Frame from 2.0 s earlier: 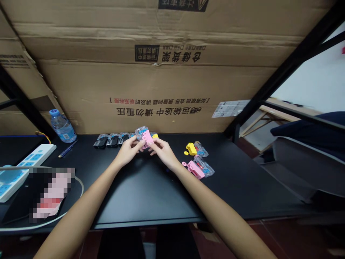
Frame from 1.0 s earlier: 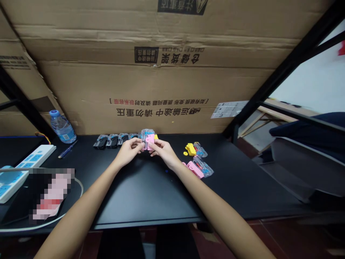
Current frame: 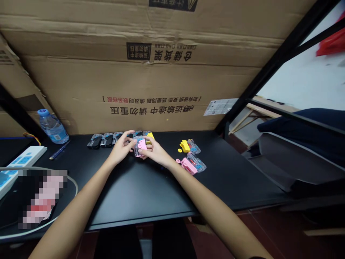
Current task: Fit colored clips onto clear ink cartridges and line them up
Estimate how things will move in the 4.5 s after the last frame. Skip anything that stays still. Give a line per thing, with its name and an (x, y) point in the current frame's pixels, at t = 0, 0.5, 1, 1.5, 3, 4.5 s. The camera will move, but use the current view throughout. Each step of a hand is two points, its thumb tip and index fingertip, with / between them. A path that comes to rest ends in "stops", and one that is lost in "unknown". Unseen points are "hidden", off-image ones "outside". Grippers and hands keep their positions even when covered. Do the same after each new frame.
clear cartridge with pink clip fitted: (140, 146) (139, 151) (137, 157) (134, 158) stops
pink clip: (189, 166) (189, 166) (189, 166) (187, 167) (156, 159) (176, 153)
small pink ring: (178, 161) (178, 161) (178, 161) (178, 161) (178, 161) (169, 159)
left hand: (138, 140)/(136, 133) (138, 145)/(139, 142) (135, 148)/(136, 148) (139, 153)/(139, 152) (132, 152)/(136, 151) (132, 150)/(133, 150)
right hand: (138, 151)/(141, 138) (139, 151)/(139, 143) (146, 144)/(144, 144) (186, 163)/(188, 161) (174, 155)/(172, 155) (170, 157)/(173, 155)

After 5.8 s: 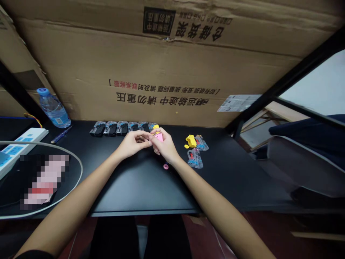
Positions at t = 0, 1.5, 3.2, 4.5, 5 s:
pink clip: (159, 138) (159, 142) (152, 141) (150, 137) (150, 137)
left hand: (153, 144)/(152, 139) (157, 141)/(156, 140) (156, 140)/(153, 139) (148, 135)/(150, 132) (149, 134)/(147, 121)
right hand: (148, 135)/(152, 134) (160, 128)/(157, 131) (152, 132)/(149, 127) (148, 139)/(150, 133) (148, 139)/(149, 133)

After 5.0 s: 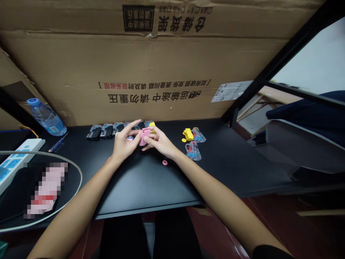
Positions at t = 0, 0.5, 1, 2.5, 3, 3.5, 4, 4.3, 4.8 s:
pink clip: (146, 136) (164, 119) (155, 125) (152, 140) stops
left hand: (143, 133)/(140, 121) (152, 142)/(154, 142) (157, 156)/(160, 158) (145, 138)/(150, 137) stops
right hand: (142, 138)/(144, 132) (162, 118)/(163, 116) (153, 124)/(155, 120) (149, 134)/(150, 138) stops

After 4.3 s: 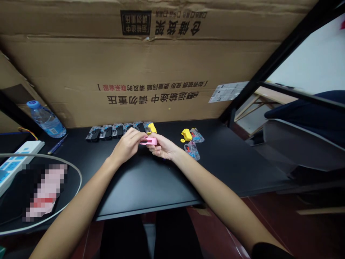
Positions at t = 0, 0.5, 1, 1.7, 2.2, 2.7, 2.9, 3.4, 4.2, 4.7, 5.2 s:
pink clip: (149, 142) (150, 140) (172, 137) (170, 133) (166, 125) (160, 130) (158, 132) (160, 131) (152, 130) (150, 133) (149, 135)
clear ink cartridge: (192, 151) (192, 151) (192, 151) (186, 155) (156, 165) (144, 147) (143, 146) (138, 138) (131, 132) (135, 138) (135, 137)
left hand: (142, 138)/(148, 137) (143, 139)/(149, 137) (142, 137)/(146, 137) (141, 138)/(145, 137) (156, 159)/(160, 154) (148, 150)/(146, 142) (145, 150)/(144, 141) (142, 141)/(138, 133) (138, 127)/(135, 129) (137, 125)/(139, 134) (139, 127)/(139, 135)
right hand: (146, 135)/(148, 140) (146, 134)/(149, 139) (169, 133)/(162, 134) (168, 128)/(161, 128) (167, 120)/(160, 118) (159, 125)/(154, 124) (155, 126)/(152, 127) (157, 124)/(153, 125) (150, 131)/(148, 128) (149, 132)/(145, 129) (146, 134)/(145, 132)

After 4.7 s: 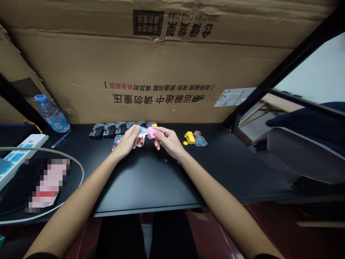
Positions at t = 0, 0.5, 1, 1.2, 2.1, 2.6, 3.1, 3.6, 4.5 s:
pink clip: (154, 133) (153, 135) (153, 136) (154, 133) (153, 135) (153, 134) (150, 130) (151, 130) (150, 126)
clear ink cartridge: (140, 137) (141, 136) (141, 137) (143, 134) (143, 133) (143, 133) (141, 128) (145, 127) (142, 123)
left hand: (142, 125)/(143, 133) (144, 127)/(142, 134) (143, 131)/(145, 131) (145, 131)/(147, 126) (146, 133)/(146, 125) (145, 132)/(146, 123) (141, 128)/(144, 124) (145, 132)/(145, 139) (144, 132)/(142, 136)
right hand: (153, 132)/(149, 129) (150, 134)/(149, 132) (149, 134)/(151, 133) (151, 131)/(155, 131) (151, 133)/(156, 133) (150, 133)/(152, 129) (153, 130)/(152, 127) (150, 132)/(147, 131) (153, 130)/(152, 128)

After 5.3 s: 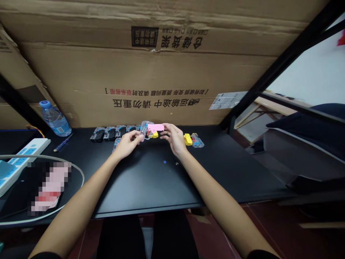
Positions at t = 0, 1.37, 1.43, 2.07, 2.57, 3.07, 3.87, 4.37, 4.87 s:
pink clip: (155, 127) (143, 149) (141, 149) (137, 148) stops
clear ink cartridge: (144, 130) (137, 147) (136, 148) (132, 144) (133, 145) (133, 145) (133, 145) hidden hidden
yellow clip: (188, 140) (188, 140) (188, 140) (187, 140) (173, 142) (170, 142) (175, 131) (166, 137) (171, 128)
clear ink cartridge: (197, 141) (197, 141) (197, 141) (196, 143) (188, 142) (181, 142) stops
small yellow ring: (183, 145) (183, 145) (183, 145) (183, 145) (176, 148) (178, 150) stops
left hand: (144, 136)/(143, 140) (123, 129)/(128, 129) (126, 131)/(131, 132) (140, 145)/(140, 142) (140, 144)/(140, 142) (140, 144)/(139, 143) (140, 144)/(140, 143) (142, 144)/(142, 143) (142, 147)/(144, 146)
right hand: (165, 124)/(162, 125) (144, 145)/(145, 140) (143, 146)/(144, 141) (185, 131)/(190, 127) (171, 133)/(170, 132) (180, 136)/(183, 134) (173, 131)/(174, 133) (167, 136)/(162, 138) (172, 134)/(173, 129)

